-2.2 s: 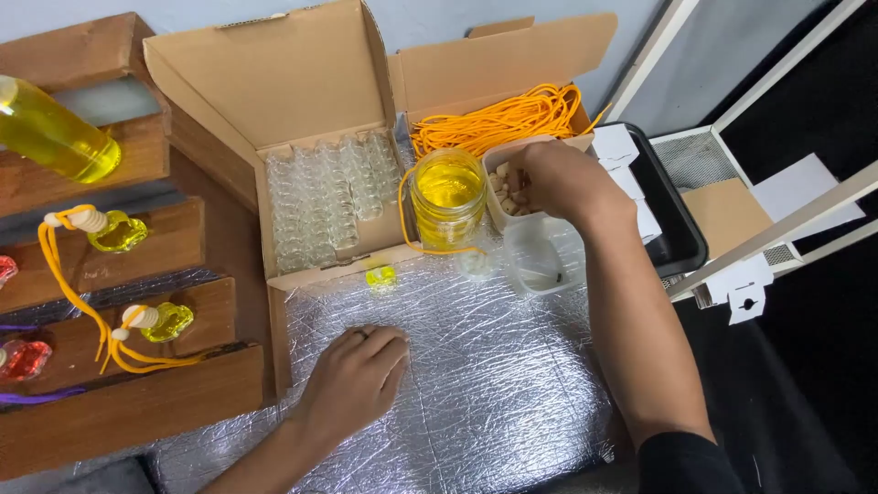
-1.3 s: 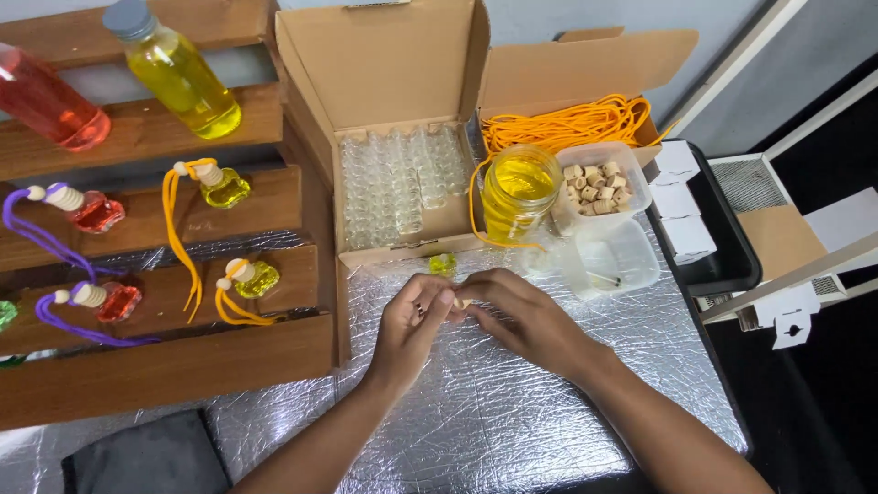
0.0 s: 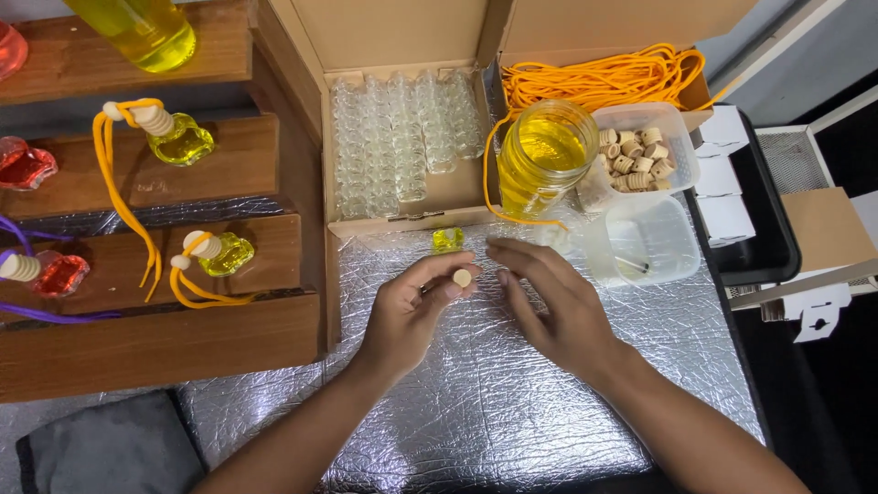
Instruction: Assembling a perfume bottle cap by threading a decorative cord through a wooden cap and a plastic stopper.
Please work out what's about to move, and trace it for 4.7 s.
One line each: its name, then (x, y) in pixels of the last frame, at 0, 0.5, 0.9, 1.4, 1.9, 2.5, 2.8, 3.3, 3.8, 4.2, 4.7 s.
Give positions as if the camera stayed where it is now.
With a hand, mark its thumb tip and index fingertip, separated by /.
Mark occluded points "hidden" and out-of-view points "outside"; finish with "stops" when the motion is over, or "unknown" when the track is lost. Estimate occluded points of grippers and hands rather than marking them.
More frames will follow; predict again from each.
ribbed wooden cap: (462, 277) (461, 278) (454, 273) (450, 272) (455, 280) (457, 281) (461, 285) (470, 295) (470, 305) stops
orange cord: (486, 189) (486, 202) (477, 217) (491, 263) (494, 348) (510, 374) stops
left hand: (459, 288)/(470, 264) (464, 288)/(467, 267) (452, 283)/(455, 263) (452, 283)/(457, 261) (456, 291)/(464, 274) (460, 289)/(461, 267) (465, 291)/(468, 271) (479, 309)/(473, 281) (480, 314)/(473, 287) (481, 314)/(481, 294) (480, 312)/(480, 292)
right hand: (498, 276)/(484, 254) (508, 267)/(486, 245) (491, 304)/(468, 301) (471, 328)/(471, 325) (478, 439)/(488, 447) (502, 297)/(501, 322) (501, 300)/(504, 329) (494, 307)/(501, 333) (476, 305)/(465, 297) (485, 300)/(471, 295) (485, 298)/(469, 293)

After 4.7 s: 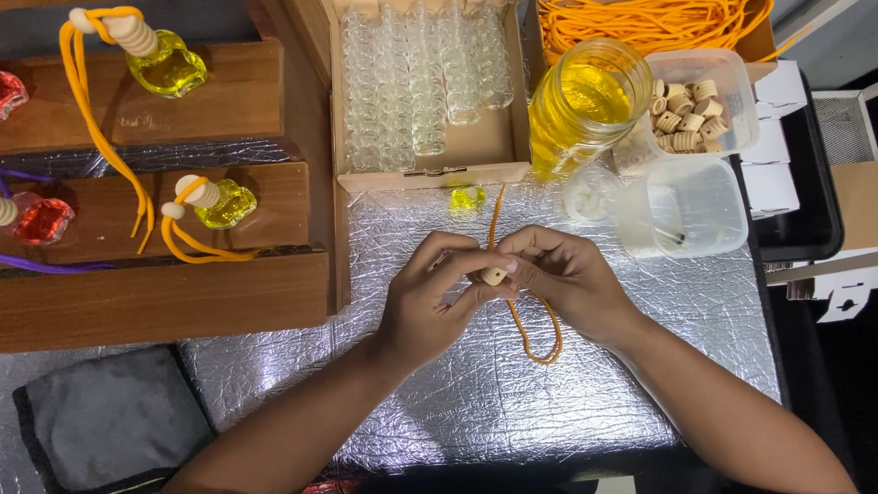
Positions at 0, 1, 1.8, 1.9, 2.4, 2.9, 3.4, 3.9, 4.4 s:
ribbed wooden cap: (494, 274) (490, 246) (496, 254) (501, 249) (530, 225) (505, 251) (516, 252) (535, 240) (540, 236)
orange cord: (528, 350) (529, 347) (532, 349) (535, 345) (531, 291) (519, 295) (523, 296) (539, 288) (546, 274)
left hand: (506, 280)/(509, 258) (491, 258)/(478, 233) (458, 241)/(468, 255) (453, 240)/(462, 253) (454, 244)/(462, 245) (485, 252)/(491, 243) (494, 256)/(504, 245) (496, 278)/(516, 235) (497, 291)/(524, 240)
right hand: (509, 265)/(492, 259) (515, 252)/(513, 232) (504, 263)/(497, 237) (509, 260)/(503, 231) (538, 231)/(532, 206) (511, 259)/(503, 235) (516, 258)/(515, 237) (534, 243)/(537, 225) (540, 242)/(543, 221)

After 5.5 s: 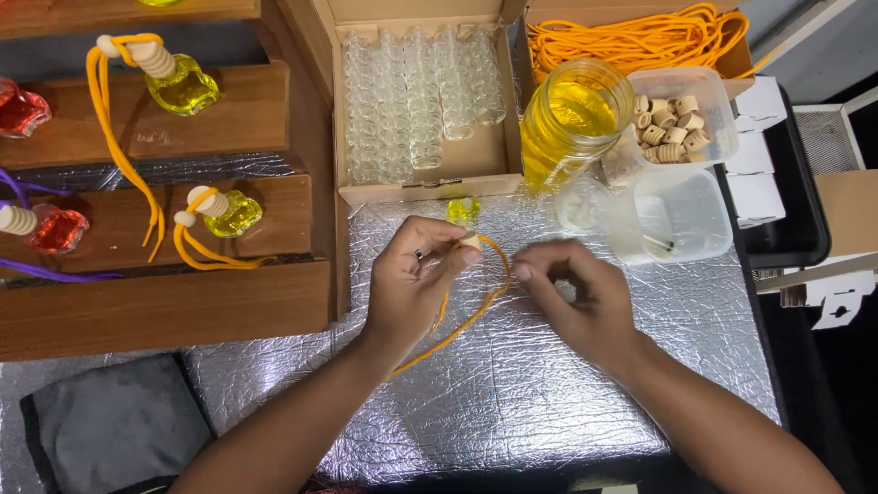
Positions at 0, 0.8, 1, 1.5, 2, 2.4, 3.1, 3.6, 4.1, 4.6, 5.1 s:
ribbed wooden cap: (469, 243) (507, 257) (509, 254) (519, 243) (525, 243) (498, 281) (494, 279) (519, 261) (545, 235) (560, 222) (508, 255)
orange cord: (505, 283) (511, 297) (514, 294) (513, 278) (516, 274) (499, 306) (491, 311) (506, 294) (529, 300) (538, 317) (522, 304)
thin matchstick with dark tip: (428, 255) (438, 262) (440, 264) (446, 268) hidden hidden hidden hidden hidden hidden (451, 268)
left hand: (477, 252)/(461, 235) (489, 267)/(494, 255) (485, 266)/(493, 250) (483, 271)/(500, 237) (485, 278)/(504, 239) (486, 268)/(492, 267) (491, 277)/(494, 260) (500, 295)/(516, 283) (523, 340)/(534, 341) (529, 368)/(531, 374) (489, 269)/(499, 245)
right hand: (517, 272)/(516, 258) (509, 264)/(500, 239) (514, 260)/(505, 236) (518, 248)/(514, 225) (521, 249)/(522, 222) (496, 286)/(492, 266) (494, 292)/(493, 272) (522, 266)/(528, 254) (545, 232)/(555, 222) (564, 218)/(572, 207) (505, 255)/(507, 242)

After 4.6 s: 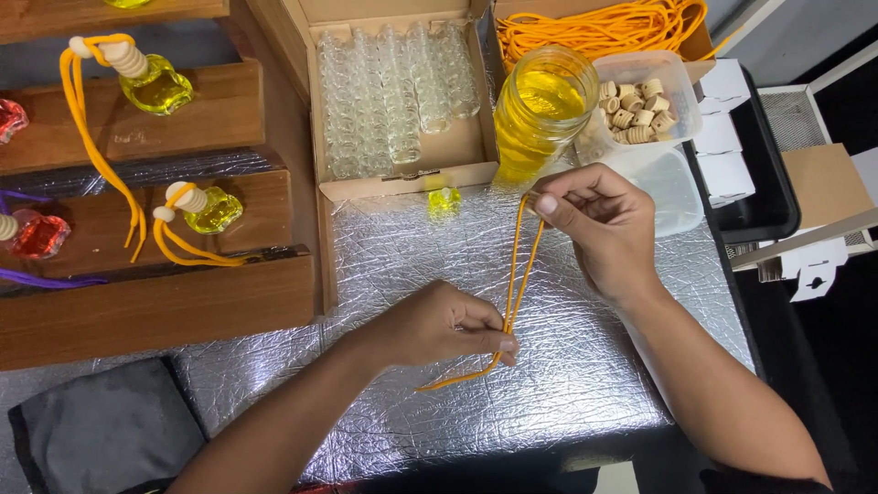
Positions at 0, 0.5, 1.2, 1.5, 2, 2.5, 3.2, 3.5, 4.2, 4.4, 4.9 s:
ribbed wooden cap: (534, 202) (486, 237) (485, 238) (489, 236) (490, 235) (494, 237) (475, 277) (476, 274) (496, 231) stops
orange cord: (517, 295) (501, 283) (501, 280) (502, 279) (503, 279) (504, 279) (495, 302) (473, 306) (483, 275) (475, 272) (484, 262)
thin matchstick with dark tip: hidden (430, 253) (453, 239) (454, 241) (455, 241) hidden hidden hidden hidden hidden hidden
left hand: (511, 344)/(514, 350) (466, 250)/(476, 228) (463, 246)/(477, 230) (466, 249)/(479, 231) (464, 248)/(479, 230) (465, 255)/(482, 230) (470, 270)/(466, 269) (476, 274)/(468, 270) (476, 289)/(490, 306) (470, 278)/(481, 307) (481, 273)/(487, 243)
right hand: (537, 197)/(545, 187) (483, 237)/(484, 224) (487, 235)/(485, 222) (492, 231)/(491, 218) (493, 231)/(493, 218) (495, 233)/(498, 219) (472, 278)/(474, 268) (480, 278)/(480, 270) (498, 228)/(505, 219) stops

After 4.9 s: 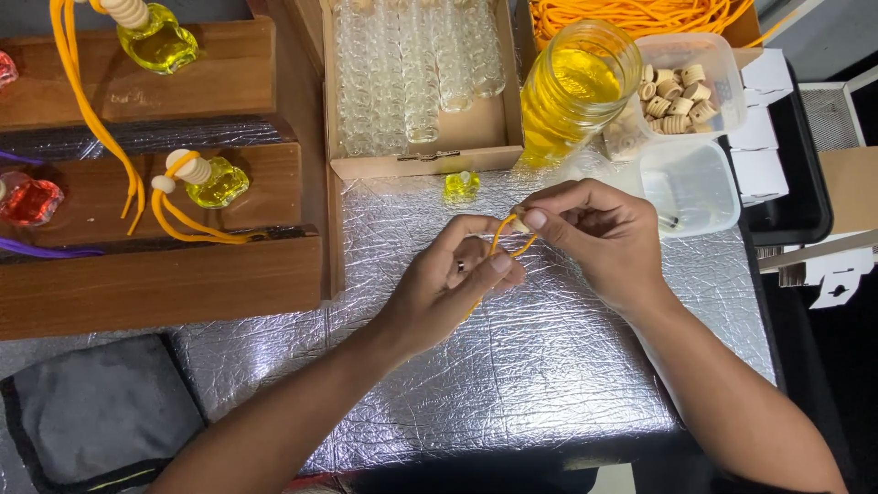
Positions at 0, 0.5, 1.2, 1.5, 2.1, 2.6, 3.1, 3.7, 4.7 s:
ribbed wooden cap: (521, 222) (529, 219) (556, 203) (544, 215) (504, 240) (508, 234) (508, 247) (502, 255) (543, 234)
orange cord: (505, 255) (514, 277) (535, 295) (533, 310) (532, 297) (524, 294) (525, 302) (487, 320) (533, 328)
left hand: (503, 267)/(508, 235) (517, 298)/(532, 308) (538, 376)/(522, 366) (534, 395)/(516, 390) (487, 248)/(487, 228) (486, 247)/(495, 226) (484, 247)/(486, 237) (497, 267)/(503, 250) (538, 375)/(528, 374)
right hand: (523, 218)/(530, 209) (536, 212)/(542, 202) (563, 185)/(561, 172) (545, 203)/(541, 187) (507, 238)/(503, 224) (510, 227)/(506, 214) (508, 244)/(506, 227) (509, 255)/(502, 241) (539, 223)/(545, 208)

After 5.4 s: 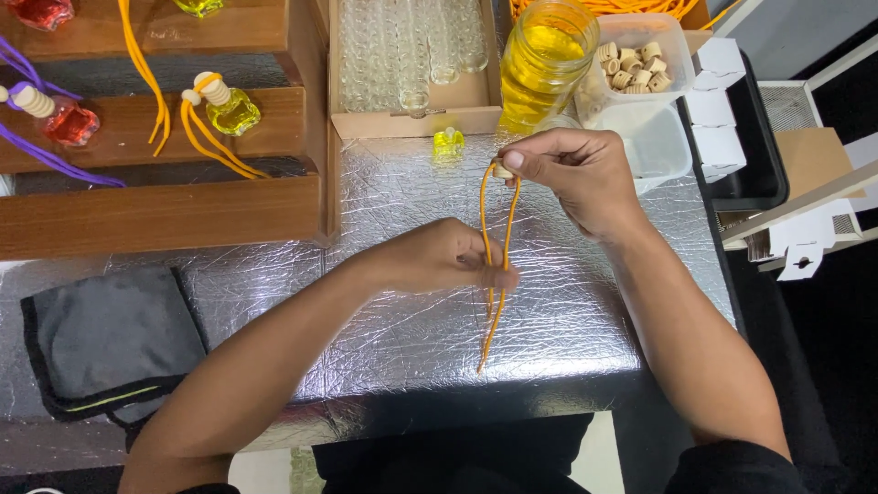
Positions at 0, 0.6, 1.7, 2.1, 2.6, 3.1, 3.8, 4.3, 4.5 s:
ribbed wooden cap: (503, 169) (486, 179) (477, 187) (484, 183) (504, 159) (523, 145) (525, 146) (486, 178) (488, 176)
orange cord: (506, 244) (504, 240) (509, 240) (479, 246) (493, 231) (514, 238) (515, 241) (519, 234) (517, 232)
thin matchstick with dark tip: hidden (461, 173) hidden hidden hidden hidden hidden (441, 189) (460, 172)
left hand: (520, 281)/(512, 288) (473, 184)/(476, 166) (462, 169)/(469, 175) (477, 190)/(492, 174) (499, 244)/(509, 246) (515, 304)/(511, 303) (513, 312)/(510, 311) (475, 188)/(472, 161) (475, 188)/(476, 167)
right hand: (502, 158)/(505, 144) (486, 173)/(488, 162) (477, 181)/(478, 171) (486, 179)/(484, 168) (510, 150)/(511, 142) (533, 128)/(534, 128) (530, 131)/(532, 125) (490, 168)/(492, 162) (491, 167)/(491, 163)

